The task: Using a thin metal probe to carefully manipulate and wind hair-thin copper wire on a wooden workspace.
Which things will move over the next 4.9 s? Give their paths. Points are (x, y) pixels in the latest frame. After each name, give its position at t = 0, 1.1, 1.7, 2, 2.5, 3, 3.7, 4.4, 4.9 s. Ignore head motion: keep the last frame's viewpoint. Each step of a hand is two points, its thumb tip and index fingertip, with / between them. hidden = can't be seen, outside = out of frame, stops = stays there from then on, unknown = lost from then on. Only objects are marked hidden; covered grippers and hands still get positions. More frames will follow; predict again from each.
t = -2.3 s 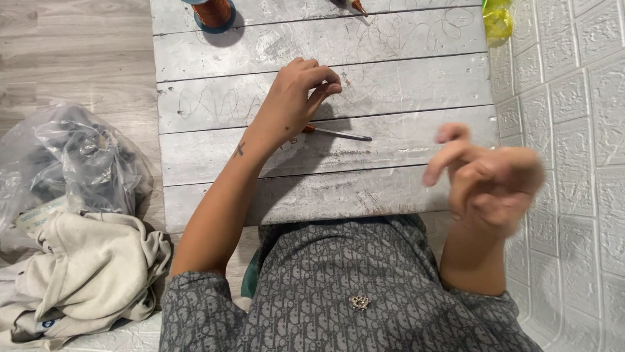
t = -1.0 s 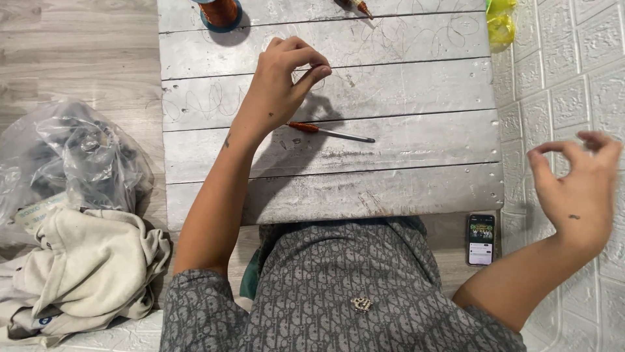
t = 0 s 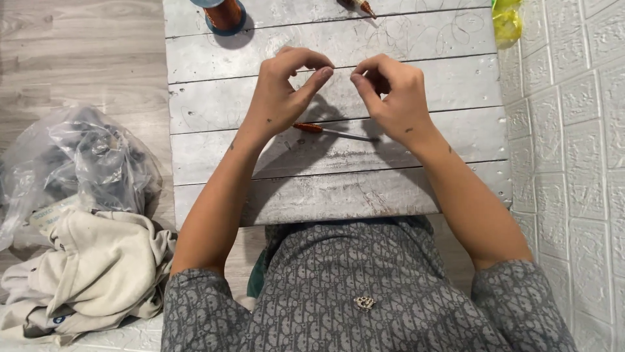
hair-thin copper wire strand: (343, 71) (337, 81) (337, 78) (335, 80) (335, 78) (331, 85) stops
left hand: (333, 73)/(332, 70) (323, 91)/(328, 62) (321, 82)/(320, 74) (323, 79)/(321, 72) (317, 86)/(312, 67) (318, 80)/(314, 71) (322, 87)/(323, 84) (320, 98)/(330, 86) (331, 89)/(330, 84)
right hand: (355, 80)/(356, 77) (349, 84)/(351, 75) (358, 80)/(351, 71) (346, 87)/(351, 72) (357, 78)/(358, 71) (345, 89)/(343, 90) (345, 84)/(344, 66) (342, 89)/(345, 84) (342, 89)/(342, 87)

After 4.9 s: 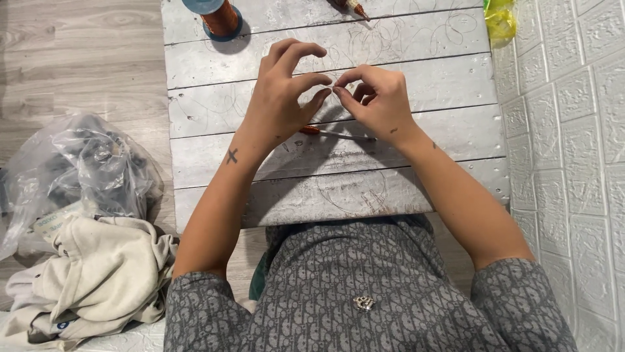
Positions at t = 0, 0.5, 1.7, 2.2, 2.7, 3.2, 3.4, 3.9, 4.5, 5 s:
hair-thin copper wire strand: (332, 88) (332, 93) (334, 88) (332, 80) (343, 76) (317, 84) (325, 64) (319, 67) (326, 69) (338, 76)
left hand: (327, 91)/(326, 85) (326, 96)/(324, 95) (310, 79)/(321, 65) (320, 72)/(318, 74) (277, 40)/(276, 42) (286, 52)/(287, 52) (292, 61)/(295, 60) (309, 79)/(313, 75) (310, 89)/(326, 78) (321, 101)/(319, 82)
right hand: (338, 91)/(338, 88) (340, 97)/(339, 93) (341, 94)/(339, 88) (342, 91)/(343, 85) (406, 112)/(401, 101) (376, 154)/(357, 150) (364, 69)/(354, 68) (333, 67)/(331, 47) (329, 71)/(330, 62) (347, 66)/(350, 35)

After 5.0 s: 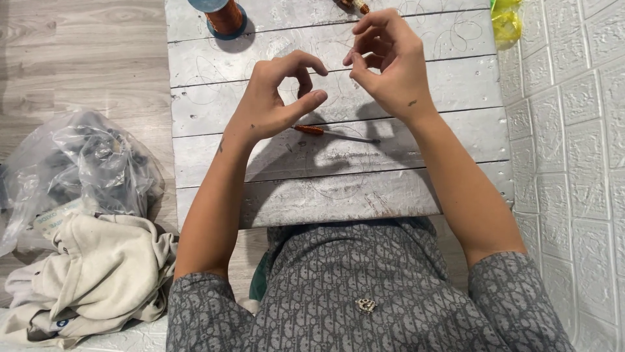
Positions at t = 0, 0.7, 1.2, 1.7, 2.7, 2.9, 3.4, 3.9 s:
left hand: (327, 99)/(325, 79) (345, 95)/(351, 81) (333, 82)/(341, 80) (340, 89)/(342, 92) (325, 78)/(334, 69) (327, 75)/(332, 67) (330, 76)/(332, 70) (315, 64)/(318, 58)
right hand: (353, 64)/(357, 32) (350, 57)/(372, 33) (337, 66)/(331, 73) (371, 42)/(381, 45) (332, 86)/(333, 71) (340, 81)/(341, 80) (346, 80)/(351, 77) (389, 83)/(399, 83)

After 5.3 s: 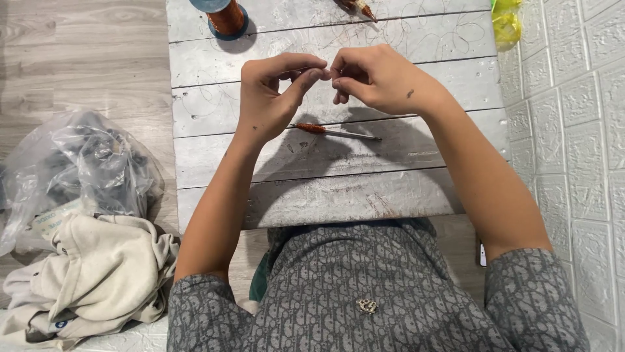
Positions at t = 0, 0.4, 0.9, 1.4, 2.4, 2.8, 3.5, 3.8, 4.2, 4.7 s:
hair-thin copper wire strand: (330, 75) (325, 75) (326, 95) (337, 89) (303, 72) (316, 71) (323, 47) (312, 39) (298, 51) (279, 64)
left hand: (322, 75)/(325, 65) (303, 56)/(301, 44) (296, 52)/(297, 41) (301, 59)/(301, 48) (286, 51)/(288, 40) (246, 32)/(249, 20) (153, 17)/outside (141, 11)/outside (205, 13)/outside (257, 36)/(262, 27)
right hand: (336, 84)/(333, 85) (348, 79)/(343, 63) (335, 196)/(338, 189) (419, 159)/(412, 172) (321, 84)/(310, 82) (371, 101)/(352, 98) (412, 75)/(404, 49) (425, 69)/(413, 69) (413, 77)/(394, 54) (298, 81)/(276, 56)

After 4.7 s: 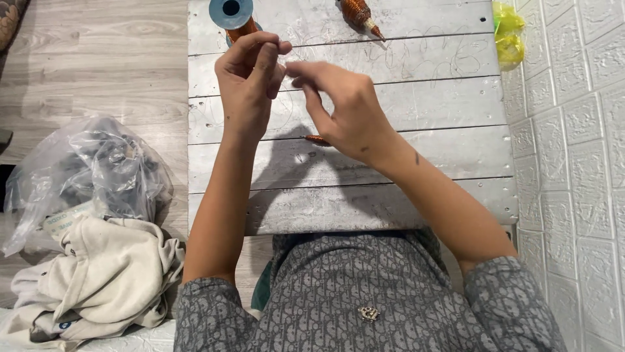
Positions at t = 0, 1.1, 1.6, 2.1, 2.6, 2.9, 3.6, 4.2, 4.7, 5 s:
metal probe with copper-wrapped end: (320, 140) (320, 140) (320, 140) (320, 140) (320, 140) (320, 140) (353, 142) (348, 137) (355, 127) (369, 102)
hair-thin copper wire strand: (289, 74) (292, 87) (314, 85) (368, 98) (437, 102) (448, 102) (455, 96) stops
left hand: (271, 48)/(275, 39) (230, 29)/(236, 16) (229, 24)/(239, 14) (314, 16)/(317, 14) (375, 53)/(369, 53) (371, 84)/(362, 85) (360, 139)/(362, 138) (335, 140)/(342, 138) (368, 138)/(362, 122) (378, 112)/(376, 89)
right hand: (308, 90)/(288, 67) (326, 124)/(323, 123) (392, 147)/(384, 140) (412, 174)/(405, 168) (379, 200)/(377, 196) (389, 186)/(382, 188) (390, 180)/(384, 170) (431, 186)/(414, 162) (481, 211)/(480, 180) (476, 208)/(483, 177)

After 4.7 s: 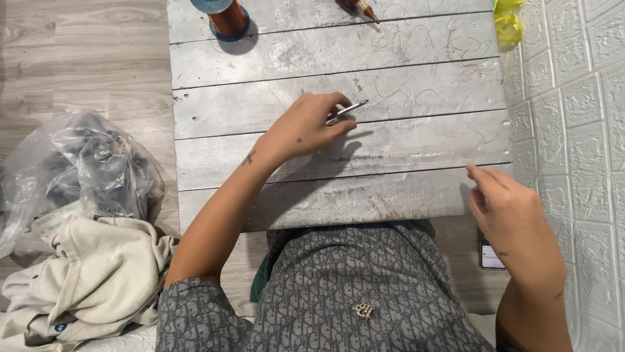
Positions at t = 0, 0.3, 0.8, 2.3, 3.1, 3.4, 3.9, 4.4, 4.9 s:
metal probe with copper-wrapped end: (332, 117) (345, 89) (332, 97) (331, 108) (267, 89) (261, 84) (291, 100) (303, 106) (307, 104)
hair-thin copper wire strand: (444, 78) (444, 78) (444, 78) (425, 89) (369, 83) (372, 84) stops
left hand: (353, 127)/(347, 109) (364, 98)/(360, 74) (352, 105)/(350, 88) (340, 103)/(350, 108) (268, 64)/(298, 65) (266, 59)/(288, 68) (308, 79)/(313, 96) (310, 91)/(325, 95) (312, 91)/(328, 102)
right hand: (471, 196)/(469, 164) (466, 193)/(473, 161) (413, 127)/(422, 110) (427, 111)/(430, 115) (341, 109)/(336, 111) (348, 116)/(344, 118) (348, 114)/(345, 109) (333, 105)/(333, 102) (337, 105)/(335, 104)

